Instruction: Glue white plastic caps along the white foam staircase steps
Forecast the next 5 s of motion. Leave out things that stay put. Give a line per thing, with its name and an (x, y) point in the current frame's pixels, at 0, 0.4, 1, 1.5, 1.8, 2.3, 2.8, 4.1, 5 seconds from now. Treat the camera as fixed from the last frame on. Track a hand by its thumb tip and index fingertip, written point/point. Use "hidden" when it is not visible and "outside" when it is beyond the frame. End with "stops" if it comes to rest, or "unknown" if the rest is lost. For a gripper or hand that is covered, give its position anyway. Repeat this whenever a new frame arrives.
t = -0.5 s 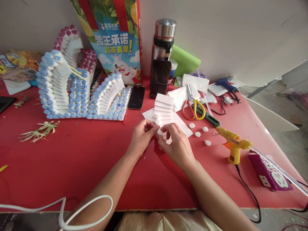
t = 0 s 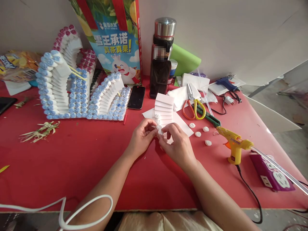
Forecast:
left hand: (160, 129)/(157, 127) (159, 129)/(159, 126) (156, 129)/(163, 127) (157, 129)/(163, 127) (159, 131)/(163, 127) (160, 134)/(163, 128) (163, 134)/(164, 129) (162, 132)/(158, 114) (162, 131)/(157, 112)
right hand: (163, 135)/(163, 135) (162, 135)/(164, 136) (162, 135)/(164, 136) (161, 134)/(163, 137) (162, 136)/(163, 134) (161, 141)/(165, 137) (163, 137)/(164, 137) (165, 129)/(164, 134) (165, 129)/(165, 135)

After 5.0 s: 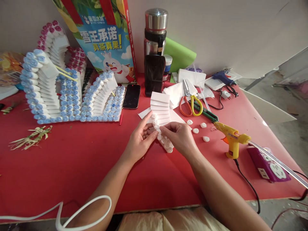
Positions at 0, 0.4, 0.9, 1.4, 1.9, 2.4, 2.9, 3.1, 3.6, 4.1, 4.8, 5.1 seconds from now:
left hand: (159, 131)/(153, 111) (151, 127)/(158, 117) (152, 126)/(165, 128) (155, 128)/(158, 131) (156, 128)/(157, 130) (153, 127)/(159, 130) (155, 132)/(154, 135) (158, 131)/(155, 132) (161, 132)/(154, 130) (162, 131)/(155, 132) stops
right hand: (162, 128)/(163, 134) (162, 135)/(165, 128) (159, 136)/(162, 132) (162, 136)/(162, 137) (161, 135)/(162, 138) (161, 135)/(162, 135) (158, 136)/(162, 136) (159, 135)/(162, 136) (163, 135)/(164, 132) (166, 129)/(156, 130) (162, 129)/(155, 129) (163, 128)/(155, 129)

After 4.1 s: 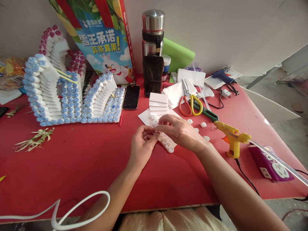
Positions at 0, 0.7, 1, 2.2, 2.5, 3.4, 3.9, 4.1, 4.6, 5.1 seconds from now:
white foam staircase model: (159, 114) (159, 112) (159, 112) (161, 121) (161, 121) (162, 119) (162, 119) (162, 119) (161, 116) (161, 116)
left hand: (161, 132)/(154, 132) (160, 131)/(156, 133) (161, 131)/(156, 134) (159, 134)/(151, 132) (162, 133)/(152, 131) (164, 132)/(154, 130) (164, 137)/(154, 131) (164, 136)/(154, 131) (161, 132)/(153, 125) (161, 132)/(152, 128)
right hand: (166, 129)/(155, 130) (161, 129)/(154, 129) (162, 129)/(154, 129) (173, 128)/(167, 128) (170, 138)/(168, 138) (166, 141)/(169, 145) (166, 143)/(166, 142) (165, 142)/(165, 143) (163, 131)/(162, 132) (164, 131)/(163, 135)

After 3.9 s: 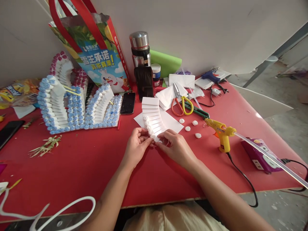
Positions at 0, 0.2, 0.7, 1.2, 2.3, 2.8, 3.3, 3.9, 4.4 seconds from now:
left hand: (155, 136)/(147, 132) (155, 136)/(147, 132) (152, 132)/(146, 127) (152, 132)/(145, 130) (149, 127)/(143, 124) (149, 128)/(144, 124) (151, 131)/(142, 127) (154, 132)/(144, 127) (156, 132)/(145, 127)
right hand: (158, 142)/(158, 141) (157, 142)/(158, 143) (155, 131)/(154, 132) (155, 132)/(155, 135) (153, 131)/(154, 133) (151, 131)/(154, 133) (153, 142)/(157, 137) (154, 139)/(155, 137) (155, 139)/(155, 140)

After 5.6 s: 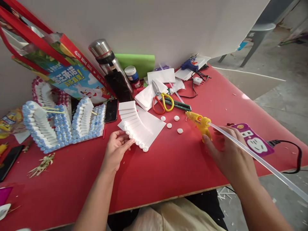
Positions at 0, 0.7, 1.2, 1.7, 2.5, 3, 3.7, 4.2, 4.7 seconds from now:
white foam staircase model: (137, 126) (130, 129) (133, 130) (138, 123) stops
yellow hot glue gun: (200, 123) (215, 123) (199, 121) (152, 138) (150, 137) (150, 138) (151, 140) (150, 141) (148, 141)
left hand: (135, 139)/(126, 132) (118, 133)/(119, 130) (120, 134)/(121, 129) (127, 135)/(128, 128) stops
right hand: (206, 137)/(211, 128) (205, 131)/(205, 133) (189, 134)/(185, 131) (141, 147)/(147, 166) (142, 146)/(148, 163) (143, 147)/(151, 166) (142, 148)/(149, 167) (142, 150)/(150, 167) (139, 149)/(146, 165)

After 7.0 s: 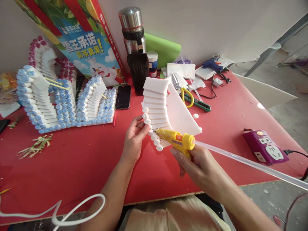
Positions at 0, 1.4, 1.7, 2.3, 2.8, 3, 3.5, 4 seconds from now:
white foam staircase model: (160, 114) (160, 114) (160, 114) (159, 113) (158, 114) (156, 118) (155, 120) (155, 120)
yellow hot glue gun: (178, 139) (179, 140) (179, 140) (179, 141) (184, 139) (187, 135) (194, 123) (194, 121)
left hand: (149, 124)/(148, 116) (150, 125)/(148, 116) (150, 125)/(148, 117) (150, 124)/(147, 117) (148, 124)/(145, 116) (148, 125)/(144, 117) (147, 131)/(143, 121) (149, 130)/(144, 120)
right hand: (173, 150)/(182, 167) (174, 151)/(185, 169) (174, 151)/(185, 169) (174, 152)/(188, 172) (178, 150)/(184, 166) (184, 144)/(174, 147) (191, 127)/(182, 126) (190, 125)/(182, 122)

